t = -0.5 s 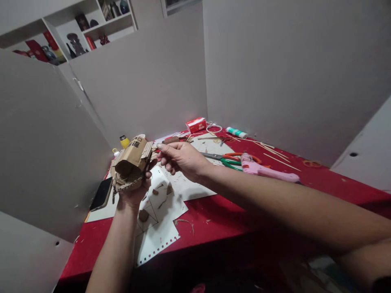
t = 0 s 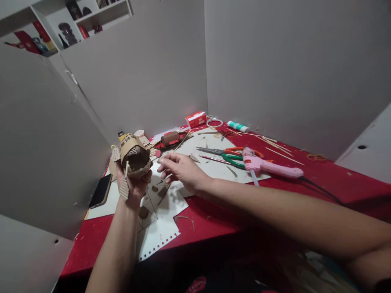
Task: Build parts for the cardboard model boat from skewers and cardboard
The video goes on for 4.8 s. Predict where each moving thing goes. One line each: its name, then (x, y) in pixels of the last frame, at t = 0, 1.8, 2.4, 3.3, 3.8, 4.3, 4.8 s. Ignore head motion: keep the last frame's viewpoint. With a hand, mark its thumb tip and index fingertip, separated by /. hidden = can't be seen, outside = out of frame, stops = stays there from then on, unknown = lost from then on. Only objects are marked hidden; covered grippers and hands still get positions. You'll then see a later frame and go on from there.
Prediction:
cardboard model boat: (133, 158) (168, 143) (161, 153) (158, 160) (158, 158) (161, 148) (161, 148)
short wooden skewer piece: (156, 160) hidden (133, 158) (138, 153) (140, 153) (137, 155) (136, 157)
right hand: (158, 160)/(159, 164) (176, 157)/(176, 159) (178, 164)/(177, 165) (178, 166)/(177, 168) (178, 165)/(178, 167) (179, 161)/(178, 163) (178, 162)/(177, 165)

